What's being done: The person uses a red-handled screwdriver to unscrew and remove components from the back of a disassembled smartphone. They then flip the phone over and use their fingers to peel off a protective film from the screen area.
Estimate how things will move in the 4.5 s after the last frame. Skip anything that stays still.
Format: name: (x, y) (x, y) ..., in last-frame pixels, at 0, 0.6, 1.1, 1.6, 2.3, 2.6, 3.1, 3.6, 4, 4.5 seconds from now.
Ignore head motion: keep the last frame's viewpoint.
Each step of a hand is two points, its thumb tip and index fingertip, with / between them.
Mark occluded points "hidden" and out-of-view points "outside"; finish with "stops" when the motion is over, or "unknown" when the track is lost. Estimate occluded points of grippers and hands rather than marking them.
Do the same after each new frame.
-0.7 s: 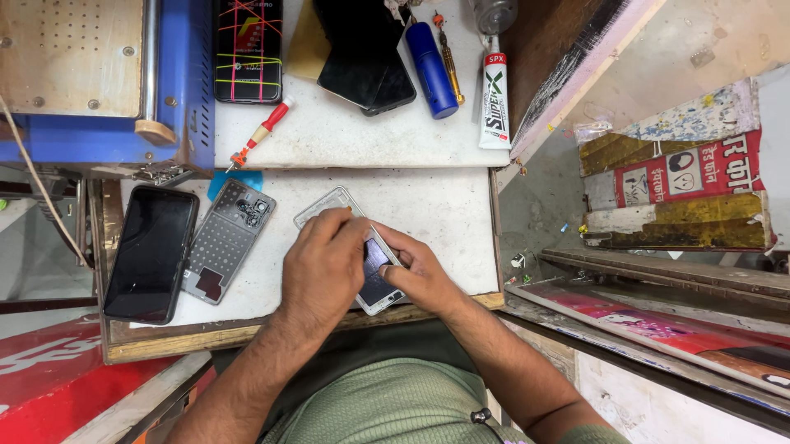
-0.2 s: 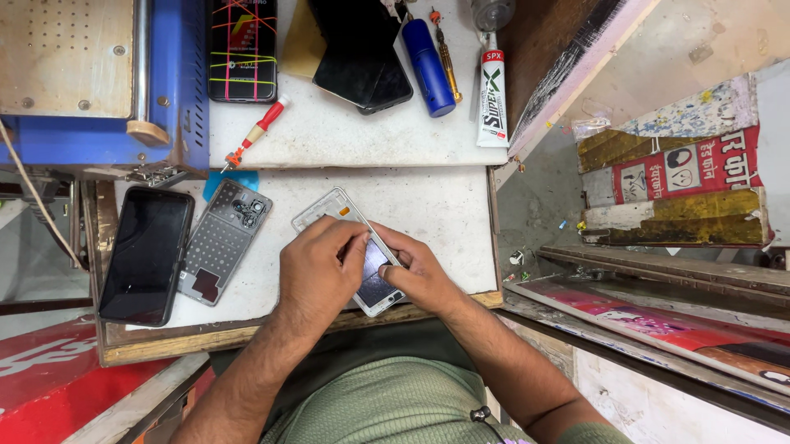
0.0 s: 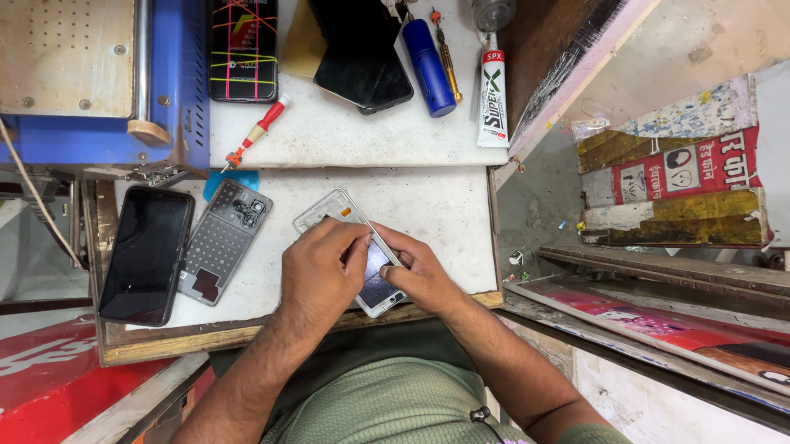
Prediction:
silver smartphone frame with black patch: (353, 252) (355, 253) (356, 253) (358, 250) (372, 246) (358, 269) (364, 243) (368, 240) (374, 225) (354, 257)
left hand: (364, 236)/(363, 228) (365, 236)/(363, 230) (369, 239)/(367, 232) (375, 244)/(373, 239) (338, 272)/(336, 265) (325, 260)/(321, 255) (301, 243)/(300, 231) (301, 233)/(294, 224) (318, 251)/(321, 247) (346, 236)/(343, 228)
right hand: (388, 274)/(367, 225) (390, 275)/(370, 225) (390, 274)/(370, 225) (390, 272)/(373, 223) (393, 275)/(393, 218) (395, 269)/(371, 238) (396, 264)/(395, 210) (408, 235)/(389, 216) (425, 221)/(393, 201) (380, 258)/(364, 235)

